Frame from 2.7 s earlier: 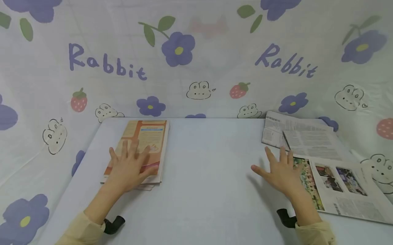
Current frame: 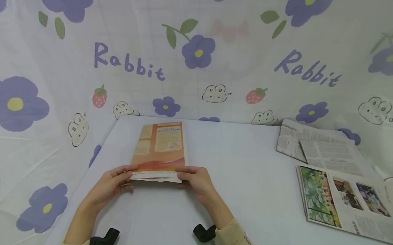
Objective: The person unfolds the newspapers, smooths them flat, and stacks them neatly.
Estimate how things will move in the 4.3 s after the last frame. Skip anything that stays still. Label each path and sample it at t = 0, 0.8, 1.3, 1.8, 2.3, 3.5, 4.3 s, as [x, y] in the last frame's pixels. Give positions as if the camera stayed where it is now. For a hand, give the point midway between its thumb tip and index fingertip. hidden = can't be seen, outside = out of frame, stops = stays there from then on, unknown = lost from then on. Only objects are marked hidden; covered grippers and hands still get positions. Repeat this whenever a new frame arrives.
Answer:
newspaper with orange-red back page: [159, 151] [172, 158] [184, 166] [205, 175] [214, 177] stops
left hand: [145, 165] [155, 171] [168, 180] [188, 185] [192, 189] [189, 187] [214, 185]
right hand: [182, 167] [195, 170] [209, 179] [230, 190] [239, 194] [238, 193] [237, 189]

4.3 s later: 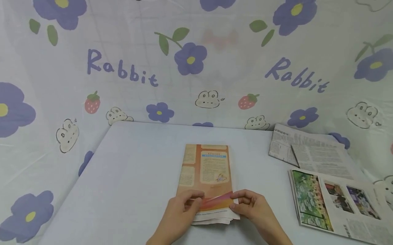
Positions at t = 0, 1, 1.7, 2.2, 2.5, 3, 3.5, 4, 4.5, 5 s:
newspaper with orange-red back page: [207, 181] [202, 181] [203, 181] [205, 181] [206, 181] [215, 182] [206, 179] [202, 180] stops
left hand: [207, 189] [221, 186] [217, 191] [217, 193] [216, 192] [196, 180] [165, 178] [156, 188] stops
right hand: [230, 193] [223, 188] [224, 193] [226, 196] [229, 196] [244, 190] [253, 187] [254, 191] stops

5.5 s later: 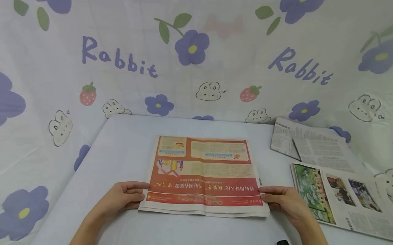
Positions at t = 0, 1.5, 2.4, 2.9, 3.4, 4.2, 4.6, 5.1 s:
newspaper with orange-red back page: [204, 174] [204, 175] [204, 175] [202, 176] [201, 177] [200, 178] stops

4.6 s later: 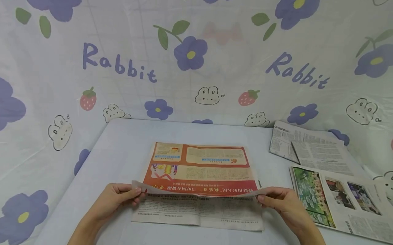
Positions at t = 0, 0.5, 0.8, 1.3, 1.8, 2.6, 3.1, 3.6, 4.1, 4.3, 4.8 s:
newspaper with orange-red back page: [199, 182] [199, 184] [198, 184] [198, 184] [197, 185] [192, 188] [196, 179] [198, 171] [198, 166] [198, 167] [200, 171]
left hand: [151, 187] [150, 186] [151, 186] [151, 186] [149, 184] [131, 169] [142, 132] [162, 142] [164, 145] [163, 146] [162, 154]
right hand: [255, 188] [255, 190] [255, 187] [255, 188] [254, 187] [267, 174] [265, 137] [262, 126] [241, 149] [241, 152] [245, 161]

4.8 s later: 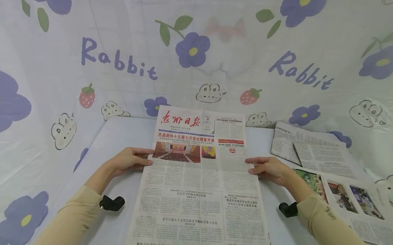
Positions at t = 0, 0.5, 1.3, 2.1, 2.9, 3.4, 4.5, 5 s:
newspaper with orange-red back page: [200, 171] [200, 174] [201, 176] stops
left hand: [162, 154] [161, 156] [160, 159] [160, 160] [160, 158] [215, 182] [260, 191] [257, 193]
right hand: [246, 162] [247, 165] [248, 166] [248, 167] [251, 171] [264, 190] [259, 193] [260, 194]

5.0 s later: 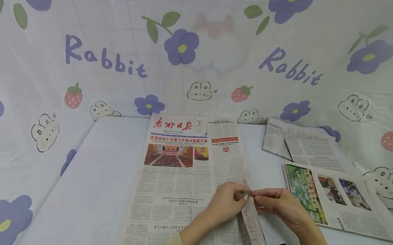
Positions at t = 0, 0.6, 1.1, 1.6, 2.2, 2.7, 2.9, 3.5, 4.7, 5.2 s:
newspaper with orange-red back page: [192, 176] [192, 176] [193, 176] [196, 177] [201, 178] [213, 179] [218, 180] [222, 180] [215, 181] [215, 181]
left hand: [248, 189] [244, 194] [244, 194] [245, 195] [246, 192] [243, 187] [240, 185] [193, 169] [170, 176] [169, 177]
right hand: [251, 189] [247, 194] [246, 194] [249, 194] [256, 192] [265, 192] [269, 193] [273, 194] stops

